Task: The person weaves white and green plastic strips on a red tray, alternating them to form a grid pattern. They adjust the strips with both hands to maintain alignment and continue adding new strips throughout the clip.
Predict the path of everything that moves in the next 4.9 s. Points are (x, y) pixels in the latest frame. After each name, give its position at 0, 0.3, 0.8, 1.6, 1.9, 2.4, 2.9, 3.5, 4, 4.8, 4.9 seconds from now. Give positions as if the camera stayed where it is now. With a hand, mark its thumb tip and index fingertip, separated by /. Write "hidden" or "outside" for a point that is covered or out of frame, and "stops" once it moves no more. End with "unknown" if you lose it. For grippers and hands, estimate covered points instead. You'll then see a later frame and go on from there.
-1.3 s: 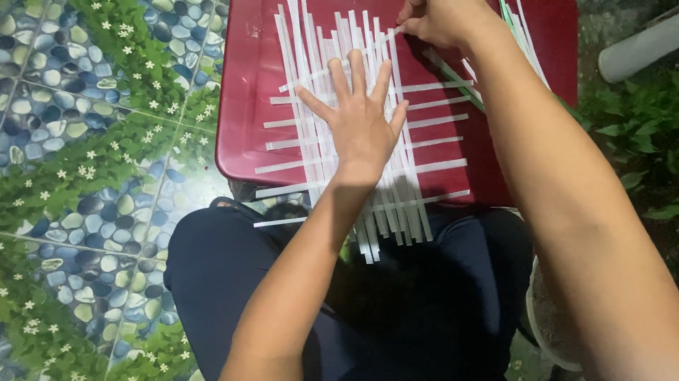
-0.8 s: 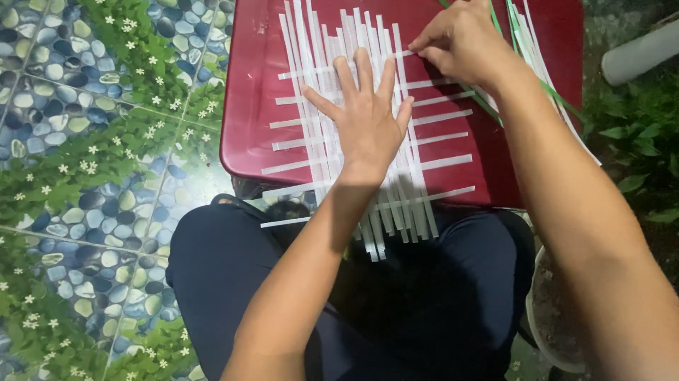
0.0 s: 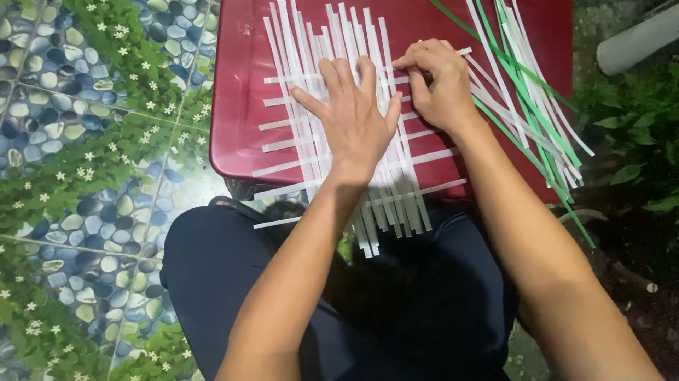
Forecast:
white plastic strip: (368, 69) (367, 73) (368, 74) (378, 84) stops
left hand: (395, 93)/(359, 62) (394, 92)/(356, 67) (396, 92)/(360, 66) (396, 95)/(387, 65) (190, 233)/(155, 219) (274, 357)/(183, 352) (286, 335)/(207, 319) (350, 146)/(324, 92) (405, 129)/(380, 84) (409, 130)/(386, 84) (410, 130)/(387, 84)
right hand: (414, 67)/(397, 67) (416, 71)/(396, 69) (418, 75)/(399, 69) (500, 57)/(493, 39) (607, 177)/(610, 160) (574, 328)/(584, 297) (562, 372)/(571, 337) (454, 231)/(459, 195) (410, 152)/(422, 107) (424, 118)/(429, 67) (421, 114)/(424, 64)

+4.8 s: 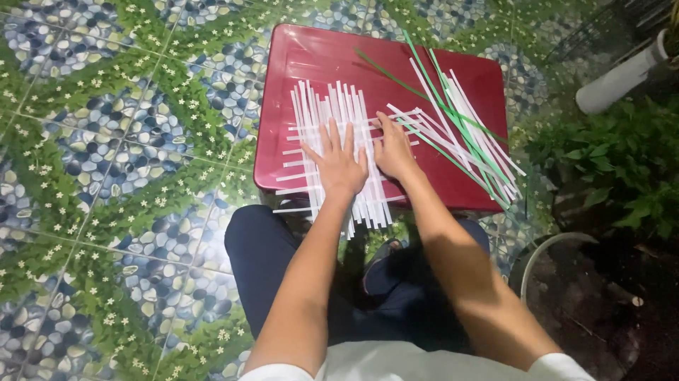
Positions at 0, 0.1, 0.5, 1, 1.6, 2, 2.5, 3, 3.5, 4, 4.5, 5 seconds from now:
woven mat of white strips: (339, 157) (339, 157) (339, 157) (339, 155) (322, 148) (324, 151) (332, 160) stops
white plastic strip: (355, 123) (355, 123) (355, 123) (355, 121) (320, 111) (317, 119) (321, 128) stops
white plastic strip: hidden hidden hidden (441, 147) (464, 151) (442, 196) (455, 204) (456, 202) (448, 187) (434, 170) (445, 175) (465, 198)
left hand: (362, 149)/(349, 126) (362, 150)/(349, 125) (361, 149)/(348, 125) (362, 148)/(349, 124) (339, 136)/(316, 116) (340, 135)/(307, 127) (370, 141)/(372, 111) (379, 164)/(375, 143) (376, 162)/(373, 140) (376, 162)/(360, 138) (375, 163)/(367, 138) (377, 163)/(366, 137)
right hand: (377, 145)/(377, 115) (377, 143)/(376, 114) (386, 138)/(387, 109) (420, 141)/(424, 136) (453, 142)/(452, 138) (428, 190)/(429, 185) (440, 188)/(438, 186) (431, 183)/(431, 179) (418, 170)/(414, 166) (415, 161)/(409, 156) (420, 164)/(416, 160) (443, 179)/(438, 176)

